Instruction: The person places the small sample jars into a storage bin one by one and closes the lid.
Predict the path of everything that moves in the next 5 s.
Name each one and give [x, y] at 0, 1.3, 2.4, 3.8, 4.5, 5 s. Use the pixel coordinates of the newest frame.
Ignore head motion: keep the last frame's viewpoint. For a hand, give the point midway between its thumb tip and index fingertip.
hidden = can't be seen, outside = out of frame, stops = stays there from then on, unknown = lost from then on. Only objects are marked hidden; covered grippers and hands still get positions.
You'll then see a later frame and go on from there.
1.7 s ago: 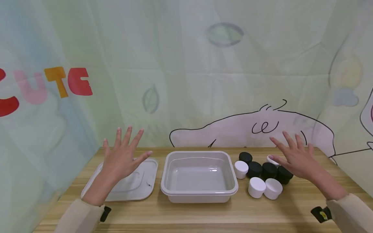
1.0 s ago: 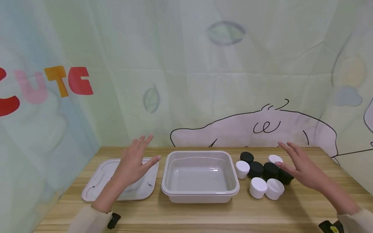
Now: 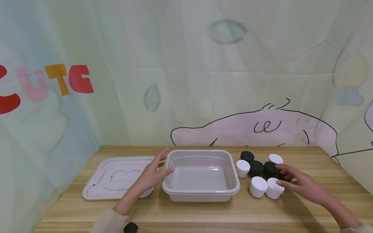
small white jar: [274, 188] [275, 176] [237, 162] [217, 183] [221, 184] [221, 184]
left hand: [165, 157] [166, 164] stops
right hand: [268, 172] [266, 172] [228, 159] [208, 182] [215, 178] [237, 172]

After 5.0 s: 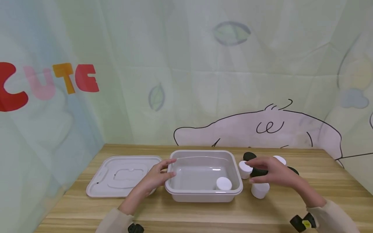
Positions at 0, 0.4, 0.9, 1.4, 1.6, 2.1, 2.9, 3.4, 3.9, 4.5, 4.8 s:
small white jar: [260, 190] [260, 190] [260, 186] [260, 186] [260, 186] [261, 182] [239, 167] [219, 166] [207, 174] [207, 181] [208, 182]
right hand: [240, 171] [250, 176] [251, 182] [250, 182] [250, 183] [252, 177] [230, 162] [210, 164] [198, 172] [198, 179] [199, 180]

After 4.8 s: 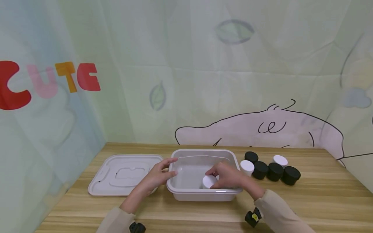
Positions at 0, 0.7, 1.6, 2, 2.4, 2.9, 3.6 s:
small black jar: [291, 175] [291, 175] [291, 175] [291, 175] [291, 175] [294, 172] [280, 162]
right hand: [200, 180] [221, 160] [276, 160] [281, 168] [281, 170] [285, 166] [270, 155]

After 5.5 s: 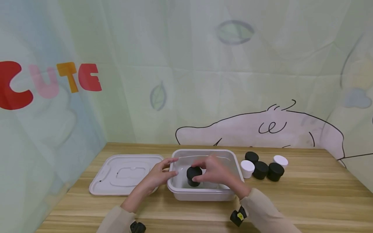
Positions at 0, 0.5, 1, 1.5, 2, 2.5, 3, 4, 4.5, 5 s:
small black jar: [275, 172] [275, 172] [275, 172] [275, 172] [275, 172] [275, 172] [275, 171] [277, 169] [275, 160] [251, 154]
right hand: [185, 172] [185, 178] [187, 180] [198, 167] [237, 154] [265, 157] [267, 165] [268, 165] [265, 155] [243, 149]

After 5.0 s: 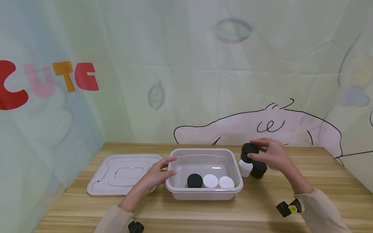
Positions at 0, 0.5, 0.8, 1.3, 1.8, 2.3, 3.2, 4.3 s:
small black jar: [249, 153] [220, 155] [202, 160] [184, 170] [182, 176] [180, 181] stops
right hand: [241, 148] [212, 151] [194, 156] [177, 165] [174, 171] [172, 179] [193, 165] [268, 152]

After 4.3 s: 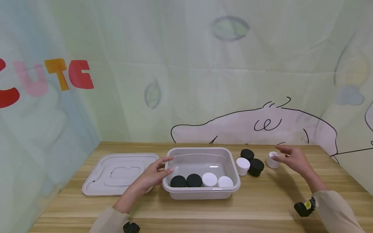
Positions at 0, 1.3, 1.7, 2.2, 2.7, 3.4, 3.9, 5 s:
small white jar: [273, 160] [277, 151] [270, 147] [250, 148] [229, 155] [218, 165] [218, 169] [220, 171]
right hand: [265, 151] [269, 147] [262, 143] [243, 144] [222, 153] [209, 165] [209, 171] [243, 155]

